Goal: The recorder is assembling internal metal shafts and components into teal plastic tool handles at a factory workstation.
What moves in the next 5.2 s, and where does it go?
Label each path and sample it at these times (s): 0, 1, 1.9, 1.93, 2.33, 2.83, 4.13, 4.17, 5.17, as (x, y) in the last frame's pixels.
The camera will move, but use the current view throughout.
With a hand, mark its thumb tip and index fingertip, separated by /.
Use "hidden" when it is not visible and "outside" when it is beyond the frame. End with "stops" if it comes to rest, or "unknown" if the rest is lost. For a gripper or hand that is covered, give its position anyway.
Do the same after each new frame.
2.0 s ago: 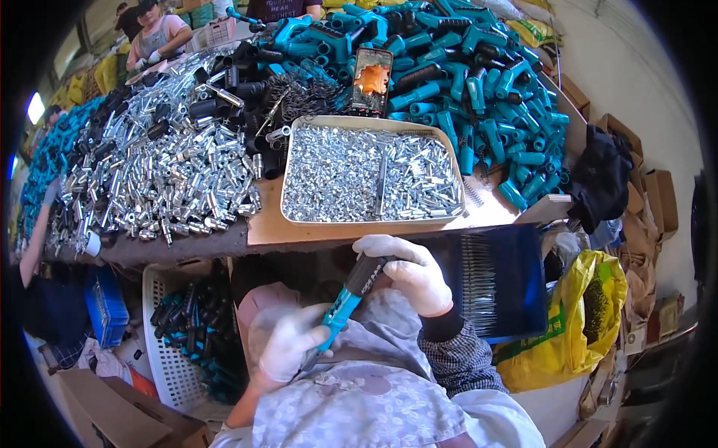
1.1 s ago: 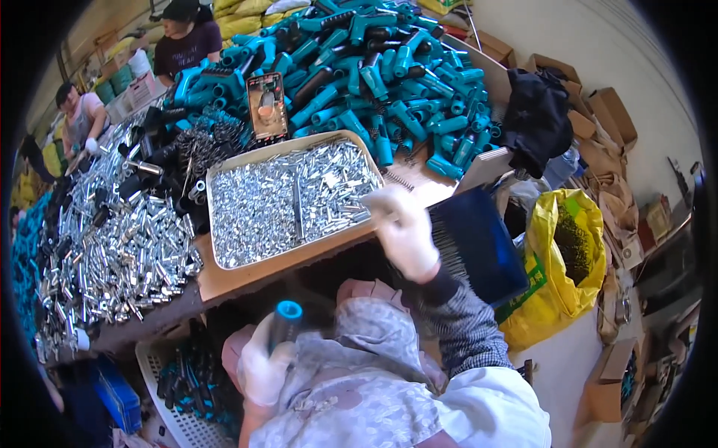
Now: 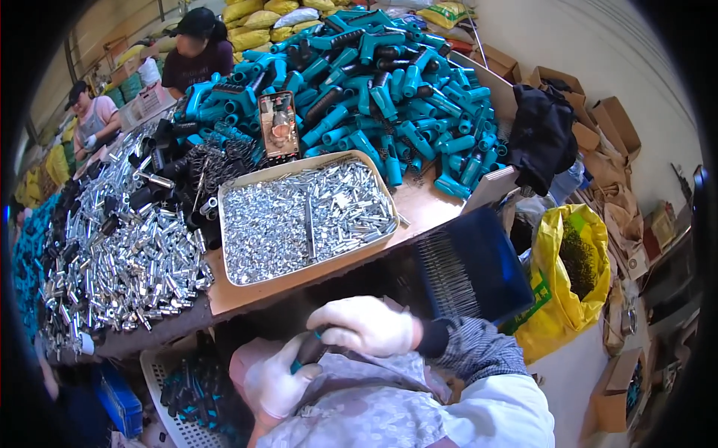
teal tube with metal shaft: (301, 361) (323, 340) (294, 372) (294, 374) (291, 379) (284, 413) (278, 382) (275, 380) (296, 389)
black plastic sleeve: (311, 348) (318, 348) (309, 352) (309, 357) (307, 367) (311, 392) (298, 374) (295, 371) (310, 382)
teal pistol-grip tool handle: hidden (418, 213) (322, 294) (324, 298) (341, 340) (335, 353) (340, 363) (334, 357) (342, 359)
left hand: (328, 369)/(304, 337) (335, 365)/(315, 334) (314, 376)/(295, 338) (315, 382)/(297, 341) (309, 390)/(297, 355) (305, 408)/(314, 386) (289, 390)/(293, 361) (282, 385)/(285, 357) (298, 387)/(295, 377)
right hand: (327, 333)/(316, 316) (425, 239)/(417, 218) (338, 335)/(332, 249) (341, 341)/(342, 238) (350, 357)/(327, 339) (347, 373)/(327, 380) (341, 378)/(317, 364) (337, 374)/(314, 358) (319, 349)/(299, 331)

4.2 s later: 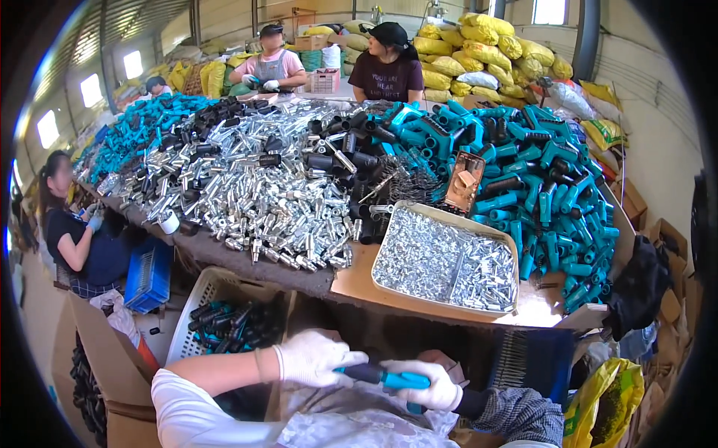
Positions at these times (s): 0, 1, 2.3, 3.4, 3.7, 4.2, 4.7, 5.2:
teal tube with metal shaft: (341, 370) (341, 388) hidden (331, 363) (345, 372) (337, 394) (336, 364) (403, 340)
black plastic sleeve: (363, 373) (357, 389) (269, 314) (341, 356) (357, 366) (352, 394) (354, 371) (406, 367)
teal pistol-grip tool handle: (406, 381) (410, 386) (278, 267) (385, 333) (401, 350) (400, 380) (392, 383) (408, 384)
left hand: (344, 377)/(364, 358) (345, 387)/(347, 379) (291, 319)/(284, 320) (349, 379)/(353, 360) (360, 390)/(355, 384) (347, 420)/(369, 399) (342, 368)/(338, 363) (275, 266)/(274, 254)
right hand: (399, 395)/(388, 372) (414, 365)/(407, 344) (424, 354)/(409, 349) (428, 359)/(419, 352) (414, 382)/(421, 373) (407, 398)/(398, 370) (395, 389)/(378, 378) (394, 363)/(388, 352)

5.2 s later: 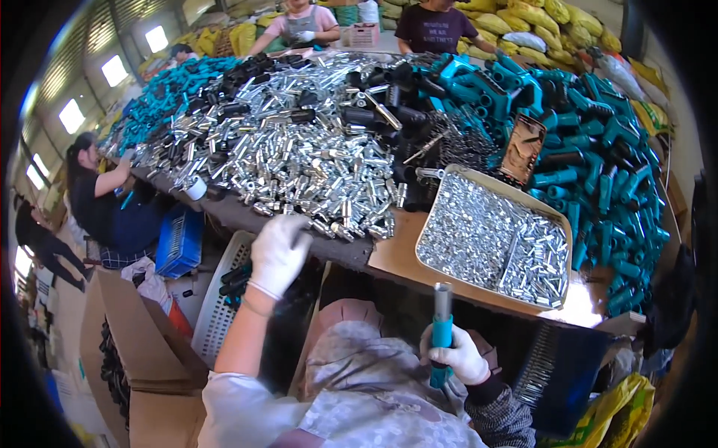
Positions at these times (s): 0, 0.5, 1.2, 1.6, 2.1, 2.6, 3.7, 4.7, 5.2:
teal tube with metal shaft: (442, 327) (422, 338) (408, 346) (405, 362) (403, 352) (407, 356) (417, 367) stops
black plastic sleeve: (441, 358) (421, 373) hidden hidden hidden hidden hidden hidden hidden
teal pistol-grip tool handle: (440, 377) (421, 396) (469, 375) (483, 370) (480, 374) (486, 372) (493, 383) stops
silver metal nozzle fitting: hidden (286, 214) (336, 289) (382, 353) (375, 335) (381, 345) (388, 355) (391, 356) (397, 358)
left hand: (306, 236)/(304, 222) (288, 220)/(282, 207) (333, 286)/(337, 287) (376, 350)/(380, 346) (369, 330)/(370, 325) (371, 343)/(376, 341) (391, 362)/(397, 347) (381, 354)/(385, 349) (384, 359)/(388, 356)
right hand: (429, 353)/(424, 338) (415, 359)/(406, 338) (398, 359)/(404, 328) (398, 370)/(395, 346) (398, 364)/(398, 339) (403, 367)/(402, 344) (408, 376)/(411, 358) stops

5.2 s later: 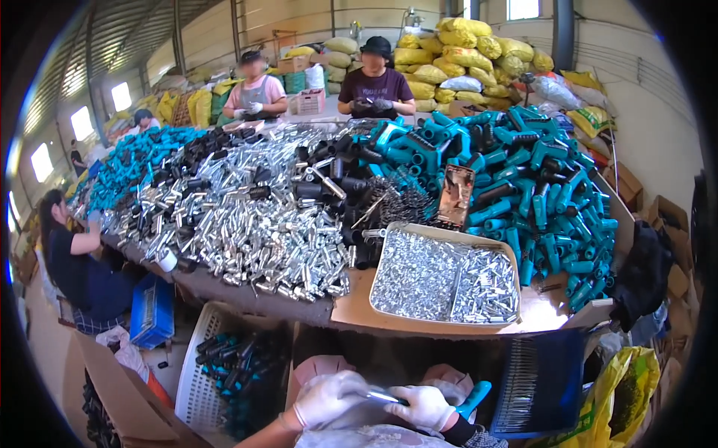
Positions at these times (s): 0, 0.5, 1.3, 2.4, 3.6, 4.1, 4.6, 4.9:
teal tube with metal shaft: (399, 402) (402, 399) (406, 377) hidden hidden hidden (254, 338) hidden
black plastic sleeve: hidden hidden (371, 386) hidden hidden hidden (240, 342) hidden
teal pistol-grip tool handle: (473, 399) (476, 400) (326, 393) (386, 381) hidden hidden (212, 357) (192, 386)
silver metal nozzle fitting: (374, 394) (373, 391) (447, 363) hidden hidden hidden hidden hidden
left hand: (362, 397)/(365, 394) (363, 394)/(366, 383) (329, 408)/(341, 383) (383, 393)/(383, 378) (393, 379)/(390, 375) (393, 376)/(387, 372) (217, 377)/(205, 357) (201, 392)/(185, 382)
right hand: (386, 407)/(388, 392) (387, 405)/(390, 391) (479, 336)/(465, 354) (355, 347)/(353, 342) (382, 350)/(380, 348) (384, 351)/(384, 347) (418, 360)/(410, 359) (415, 362)/(409, 362)

